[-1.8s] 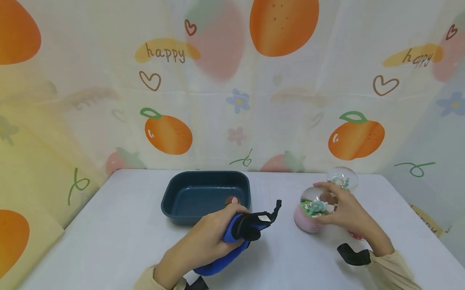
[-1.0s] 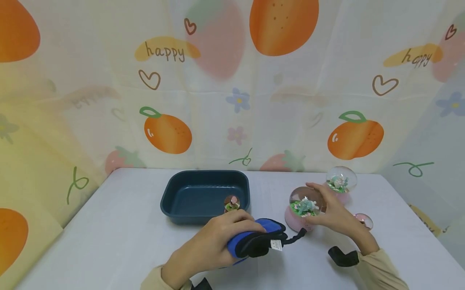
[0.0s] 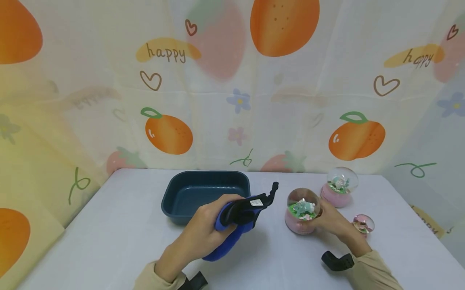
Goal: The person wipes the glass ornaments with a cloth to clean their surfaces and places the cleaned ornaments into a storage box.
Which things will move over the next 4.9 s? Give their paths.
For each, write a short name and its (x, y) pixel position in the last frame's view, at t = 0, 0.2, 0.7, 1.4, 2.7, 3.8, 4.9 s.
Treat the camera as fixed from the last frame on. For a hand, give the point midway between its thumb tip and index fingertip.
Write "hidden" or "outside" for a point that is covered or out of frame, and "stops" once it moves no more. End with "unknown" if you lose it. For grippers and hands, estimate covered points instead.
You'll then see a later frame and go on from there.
blue cloth with black trim: (234, 223) (233, 219) (230, 212) (232, 223) (230, 220) (228, 225) (230, 230)
large snow globe with pale pink base: (302, 211) (301, 210) (295, 207) (273, 221) (270, 211) (269, 215) (269, 217)
left hand: (237, 211) (232, 206) (225, 194) (236, 201) (239, 201) (233, 198) (239, 207)
right hand: (292, 210) (292, 209) (286, 211) (269, 221) (268, 209) (269, 215) (269, 216)

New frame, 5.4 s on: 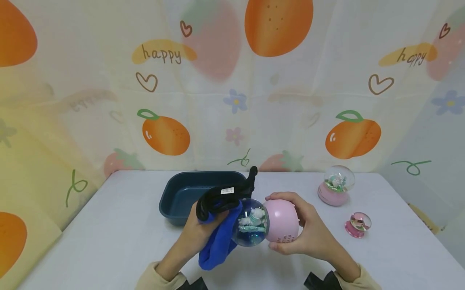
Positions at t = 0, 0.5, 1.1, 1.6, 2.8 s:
left hand: (226, 202) (236, 211) (227, 203) (232, 212) (240, 206)

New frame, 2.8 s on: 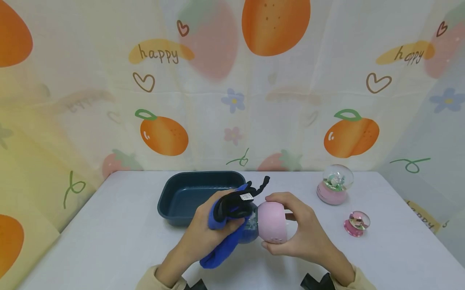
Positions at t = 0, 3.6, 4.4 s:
large snow globe with pale pink base: (259, 222) (263, 219) (269, 214)
left hand: (238, 206) (227, 207) (237, 211)
right hand: (260, 221) (265, 219) (268, 207)

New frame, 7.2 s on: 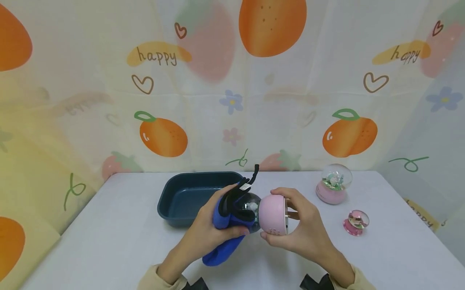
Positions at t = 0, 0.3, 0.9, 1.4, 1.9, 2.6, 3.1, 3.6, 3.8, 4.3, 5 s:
left hand: (238, 206) (237, 208) (232, 201) (239, 208) (239, 207) (240, 207) (224, 202) (226, 204) (233, 198) (225, 198) (232, 199)
right hand: (262, 212) (261, 214) (265, 211) (263, 210) (259, 208) (249, 218) (256, 212) (256, 212) (255, 214) stops

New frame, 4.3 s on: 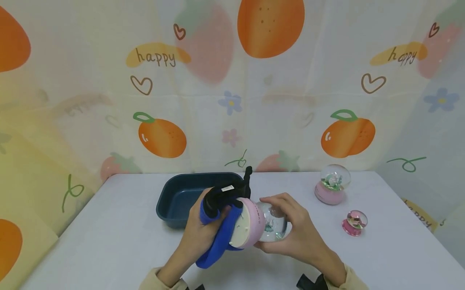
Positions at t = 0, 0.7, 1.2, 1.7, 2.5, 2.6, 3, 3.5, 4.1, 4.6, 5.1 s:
blue cloth with black trim: (221, 223) (228, 226) (222, 224) (225, 224) (215, 218) (214, 218) (231, 223) (231, 224) (222, 230) (218, 230) (219, 228)
large snow globe with pale pink base: (259, 222) (261, 219) (260, 222) (260, 220) (261, 217) (261, 216) (263, 218) (264, 222) (258, 231) (255, 236) (255, 233)
left hand: (224, 199) (231, 200) (225, 200) (229, 202) (206, 196) (206, 197) (231, 200) (238, 208) (235, 213) (230, 205) (231, 210)
right hand: (253, 220) (254, 218) (253, 220) (256, 217) (260, 213) (260, 214) (257, 216) (257, 218) (255, 223) (252, 230) (253, 228)

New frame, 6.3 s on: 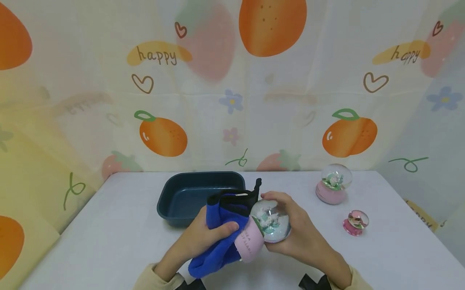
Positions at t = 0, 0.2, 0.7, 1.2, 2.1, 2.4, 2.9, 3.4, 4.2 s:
large snow globe with pale pink base: (260, 230) (262, 228) (261, 226) (260, 227) (260, 227) (262, 225) (261, 225) (266, 216) (263, 219)
left hand: (234, 212) (236, 212) (234, 208) (237, 210) (227, 204) stops
right hand: (260, 220) (259, 217) (260, 216) (259, 218) (261, 217) (261, 215) (260, 216) (264, 209) (260, 211)

